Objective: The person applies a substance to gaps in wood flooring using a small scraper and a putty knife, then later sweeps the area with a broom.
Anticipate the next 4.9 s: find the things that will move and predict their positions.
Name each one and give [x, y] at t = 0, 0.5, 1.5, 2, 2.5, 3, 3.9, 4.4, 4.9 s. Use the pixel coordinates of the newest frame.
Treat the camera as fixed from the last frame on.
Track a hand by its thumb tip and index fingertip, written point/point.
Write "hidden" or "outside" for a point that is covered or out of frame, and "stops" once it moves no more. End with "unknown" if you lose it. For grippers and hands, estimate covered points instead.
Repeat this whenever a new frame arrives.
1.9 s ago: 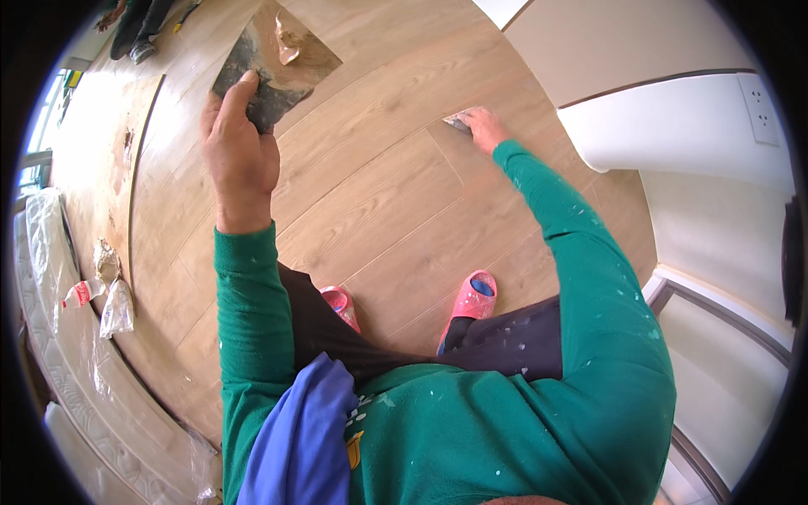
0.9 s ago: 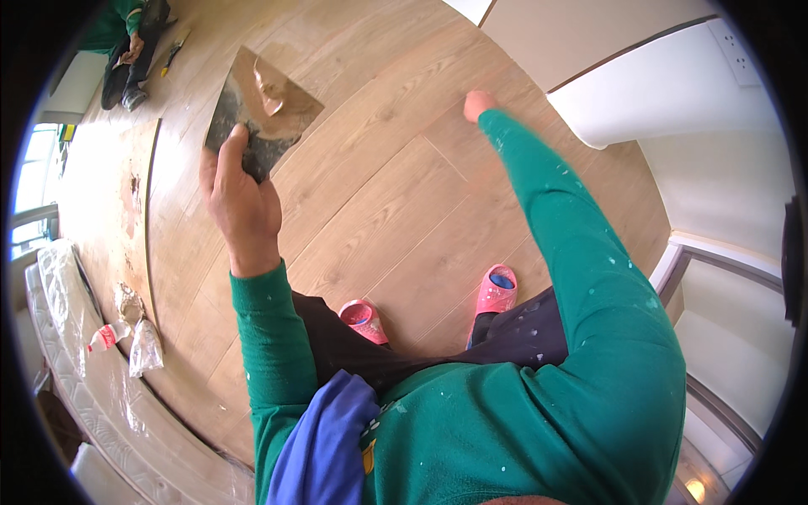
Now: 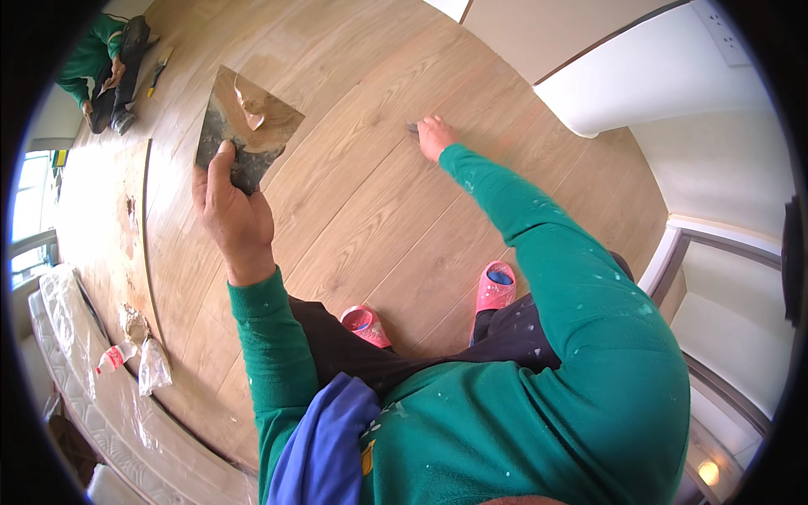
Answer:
wide metal scraper with putty: [246, 129] [256, 122] [338, 201] [356, 195] [338, 142] [269, 229] stops
small dark metal scraper: [414, 129] [424, 115] [542, 249] [536, 208] [412, 153] [427, 132] [403, 156] [398, 176] [379, 177]
left hand: [241, 166]/[230, 142] [237, 149]/[234, 135] [316, 240]/[322, 193] [317, 195]/[337, 167] [311, 141]/[324, 119] [252, 222]/[262, 219] [257, 224]/[263, 223] stops
right hand: [424, 127]/[425, 127] [432, 114]/[436, 114] [524, 287]/[522, 229] [560, 261]/[504, 195] [463, 170]/[397, 156] [439, 135]/[427, 127] [420, 158]/[406, 148] [410, 181]/[398, 169] [390, 183]/[382, 169]

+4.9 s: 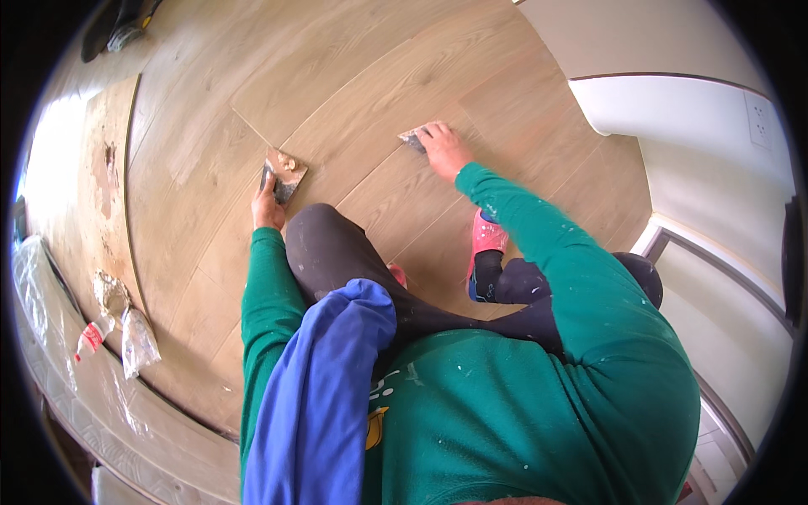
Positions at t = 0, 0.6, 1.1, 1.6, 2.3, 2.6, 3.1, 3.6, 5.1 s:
wide metal scraper with putty: [283, 175] [282, 177] [278, 179] [280, 178] [278, 178] [273, 173] [450, 123] [479, 214] [546, 183]
small dark metal scraper: [417, 138] hidden hidden hidden [452, 128] [643, 84] [592, 273] [620, 285] [624, 182]
left hand: [270, 173]/[275, 173] [269, 175]/[273, 174] [265, 178]/[270, 178] [269, 176]/[274, 176] [267, 175]/[271, 175] [264, 170]/[271, 166] [419, 128]/[428, 92] [436, 250]/[493, 218] [533, 165]/[551, 115]
right hand: [429, 146]/[421, 130] [461, 102]/[463, 101] [448, 113]/[451, 114] [431, 128]/[432, 128] [451, 133]/[445, 130] [674, 101]/[659, 77] [611, 280]/[604, 267] [634, 298]/[628, 275] [630, 224]/[636, 167]

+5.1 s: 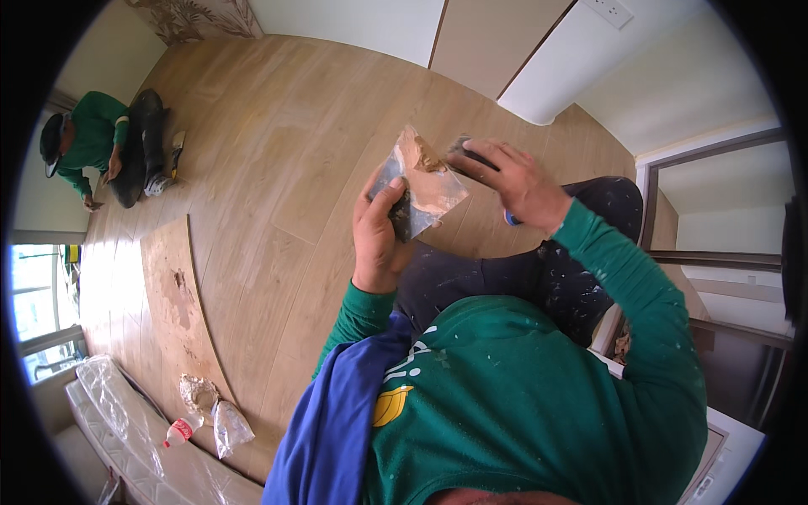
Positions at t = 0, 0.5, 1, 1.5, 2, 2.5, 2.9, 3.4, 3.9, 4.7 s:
wide metal scraper with putty: [418, 184] [393, 163] [388, 214] stops
small dark metal scraper: [468, 157] [453, 150] [445, 172] [425, 190] [431, 183] [443, 186] [451, 200] [451, 205] [442, 176] [481, 195]
left hand: [399, 181]/[408, 156] [381, 162]/[377, 146] [379, 207]/[378, 205] stops
right hand: [501, 174]/[460, 146] [483, 154]/[446, 152] [454, 175]/[448, 170] [434, 195]/[431, 186] [441, 188]/[439, 182] [449, 194]/[449, 188] [459, 206]/[460, 194] [460, 211]/[456, 201] [453, 178]/[438, 174] [490, 196]/[475, 192]

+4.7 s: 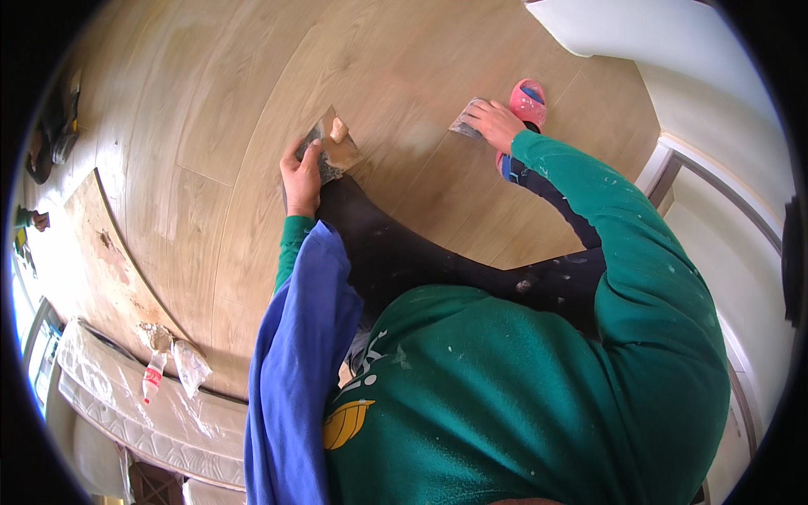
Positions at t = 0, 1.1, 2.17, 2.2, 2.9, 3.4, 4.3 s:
wide metal scraper with putty: [328, 145] [330, 143] [305, 143] [320, 140] [584, 315] [513, 326] [554, 206]
small dark metal scraper: [470, 119] [463, 112] [428, 82] [446, 89] [612, 311] [633, 398] [707, 279]
left hand: [318, 140]/[315, 134] [316, 141]/[315, 134] [320, 139]/[325, 125] [321, 137]/[329, 124] [535, 338]/[602, 304] [485, 349]/[520, 293] [514, 198]/[558, 190]
right hand: [482, 124]/[463, 113] [481, 121]/[467, 105] [458, 115]/[451, 84] [458, 119]/[451, 79] [610, 323]/[617, 299] [607, 398]/[645, 404] [704, 280]/[758, 251]

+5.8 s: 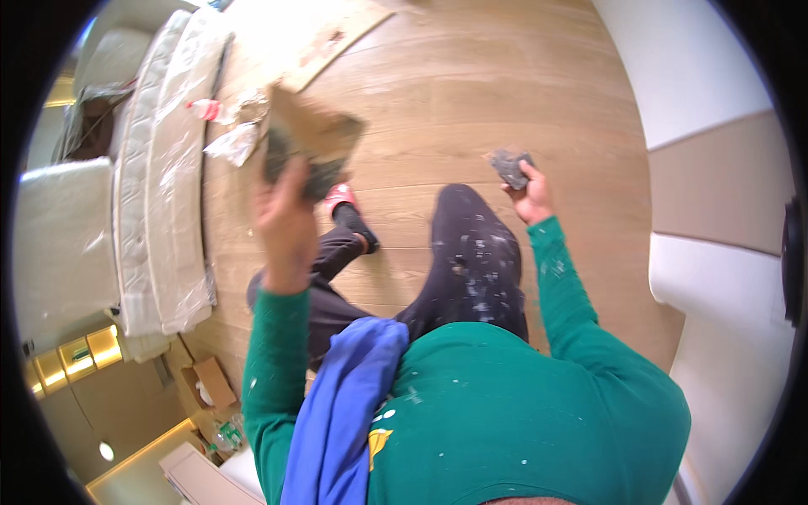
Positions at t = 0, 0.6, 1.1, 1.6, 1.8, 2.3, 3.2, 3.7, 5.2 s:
wide metal scraper with putty: [309, 141] [348, 77] [257, 134] [215, 141] [219, 128] [215, 128] [203, 141] [194, 137] [180, 144]
small dark metal scraper: [510, 168] [380, 66] [576, 134] [563, 158] [558, 141] [544, 148] [502, 142] [482, 151] [449, 135]
left hand: [293, 162]/[285, 133] [321, 115]/[326, 71] [239, 139]/[256, 123] [210, 144]/[217, 126] [212, 132]/[219, 114] [211, 131]/[218, 114] [199, 143]/[203, 125] [193, 140]/[195, 120] [179, 152]/[177, 131]
right hand: [522, 162]/[512, 157] [408, 47]/[380, 64] [575, 134]/[575, 137] [573, 162]/[566, 151] [571, 150]/[563, 137] [557, 158]/[550, 148] [512, 151]/[508, 141] [487, 156]/[484, 145] [452, 142]/[454, 145]

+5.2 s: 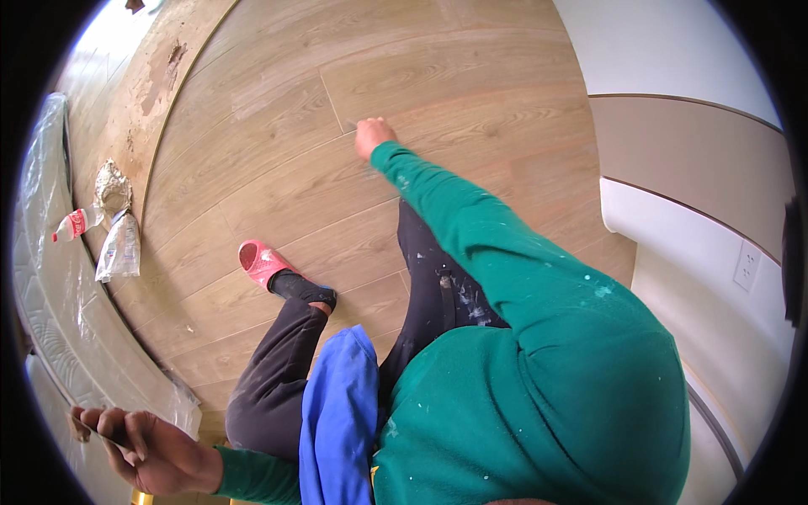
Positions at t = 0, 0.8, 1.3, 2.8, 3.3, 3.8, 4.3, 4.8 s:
wide metal scraper with putty: [98, 432] [106, 414] [157, 286] [121, 421] [102, 350] [103, 403] stops
small dark metal scraper: [355, 125] [339, 133] [261, 121] [129, 182] [107, 306] [342, 127] [345, 131] [374, 143]
left hand: [111, 447]/[78, 413] [106, 429]/[79, 391] [147, 313]/[145, 297] [124, 437]/[100, 403] [99, 378]/[81, 343] [119, 438]/[99, 424] [119, 454]/[101, 425] [120, 452]/[103, 422]
right hand: [362, 133]/[365, 134] [346, 141]/[350, 139] [285, 171]/[235, 97] [265, 127]/[85, 171] [138, 244]/[104, 333] [364, 120]/[345, 120] [360, 135]/[354, 128] [386, 139]/[374, 129]

